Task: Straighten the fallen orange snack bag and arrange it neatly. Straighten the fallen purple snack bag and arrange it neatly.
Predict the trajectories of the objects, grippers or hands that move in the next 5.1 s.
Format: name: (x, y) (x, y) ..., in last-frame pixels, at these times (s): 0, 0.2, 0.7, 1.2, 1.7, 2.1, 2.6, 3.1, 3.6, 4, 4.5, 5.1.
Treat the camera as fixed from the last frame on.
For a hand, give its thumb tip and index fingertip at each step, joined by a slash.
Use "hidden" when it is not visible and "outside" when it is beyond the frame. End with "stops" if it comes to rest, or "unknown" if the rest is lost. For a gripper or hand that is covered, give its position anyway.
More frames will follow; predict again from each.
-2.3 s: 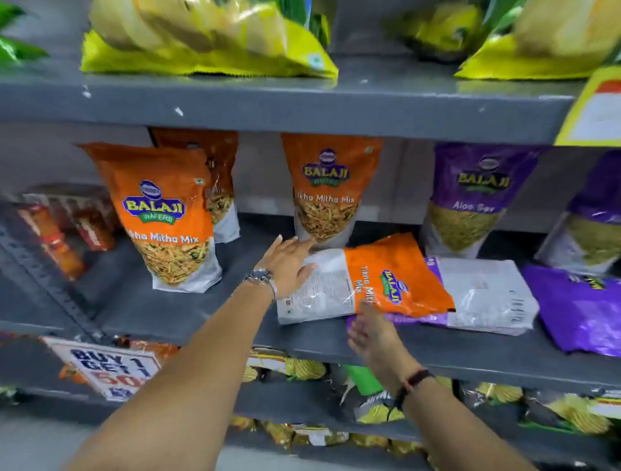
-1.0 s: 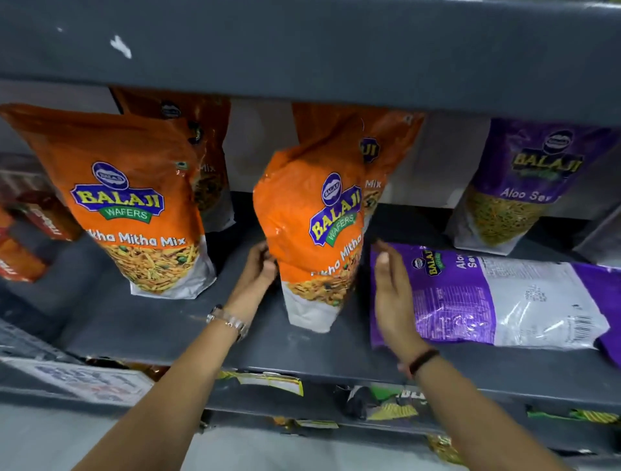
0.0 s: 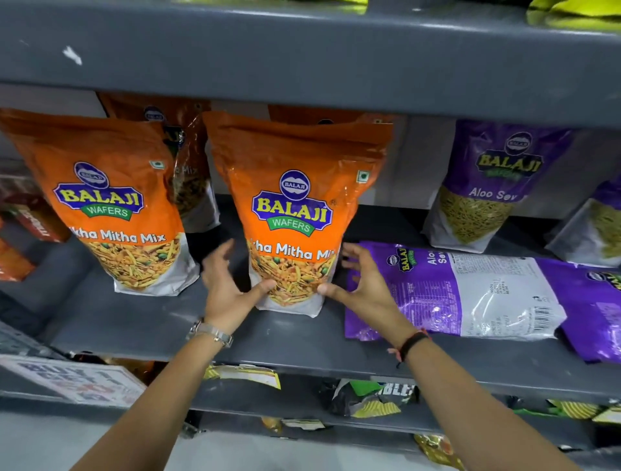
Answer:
purple Balaji Aloo Sev bag: (454, 292) (454, 292) (444, 292) (507, 226) (489, 231) (508, 238) (489, 231) stops
purple Balaji Aloo Sev bag: (592, 309) (592, 309) (592, 309) (592, 309) (592, 309) (592, 309) (592, 309) (592, 309) (560, 311) (580, 308) (615, 245) outside
left hand: (277, 279)/(237, 243) (349, 286)/(326, 269) (445, 313)/(445, 323) (467, 231)/(477, 252) (456, 305)/(433, 264) (504, 308)/(453, 266) (440, 296)/(422, 264) (446, 285)/(396, 250) outside outside outside outside/(583, 280)
right hand: (317, 285)/(338, 245) (407, 245)/(408, 226) (485, 268)/(474, 252) (507, 293)/(509, 270) (483, 309)/(491, 271) (537, 265)/(507, 247) (485, 302)/(500, 263) (499, 295)/(516, 260) outside outside outside outside

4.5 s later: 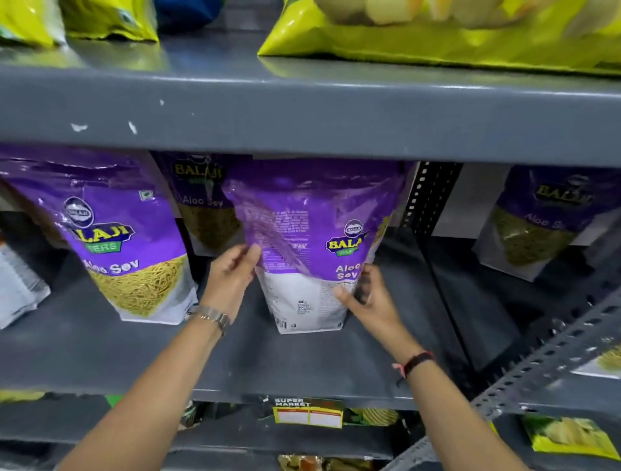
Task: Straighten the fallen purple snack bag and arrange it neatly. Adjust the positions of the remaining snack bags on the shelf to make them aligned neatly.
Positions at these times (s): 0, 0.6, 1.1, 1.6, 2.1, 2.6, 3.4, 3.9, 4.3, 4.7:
purple Balaji Aloo Sev bag: (109, 236) (109, 236) (109, 236) (109, 236) (109, 236) (109, 236) (145, 245) (186, 259) (190, 260) (175, 258)
purple Balaji Aloo Sev bag: (312, 245) (315, 263) (319, 248) (344, 255) (370, 261) (379, 264) stops
left hand: (260, 247)/(265, 248) (279, 291)/(267, 279) (284, 329)/(274, 293) (312, 337)/(295, 316) (332, 343)/(312, 312) (295, 335)/(270, 298) (129, 324)/(141, 290) (155, 340)/(163, 308) (153, 344)/(161, 310) (140, 337)/(134, 294)
right hand: (329, 291)/(345, 270) (369, 292)/(351, 276) (312, 336)/(349, 289) (353, 343)/(368, 310) (372, 354)/(390, 318) (357, 364)/(368, 342) (170, 325)/(201, 289) (201, 341)/(226, 303) (203, 344)/(227, 305) (165, 338)/(192, 317)

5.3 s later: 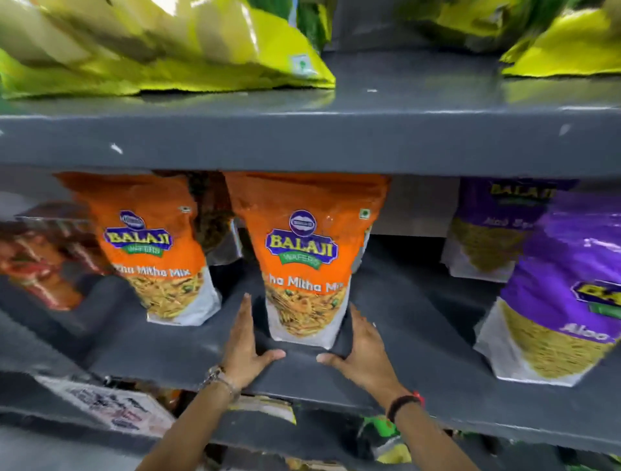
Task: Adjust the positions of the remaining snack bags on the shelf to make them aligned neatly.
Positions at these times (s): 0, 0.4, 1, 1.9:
orange Balaji Tikha Mitha Mix bag: (305, 257) (329, 262) (336, 264) (360, 267)
left hand: (290, 345)/(249, 291) (313, 353)/(289, 312) (307, 350)/(288, 312) (173, 327)/(135, 287)
right hand: (311, 352)/(344, 299) (327, 352)/(344, 315) (336, 357)/(355, 319) (191, 331)/(231, 287)

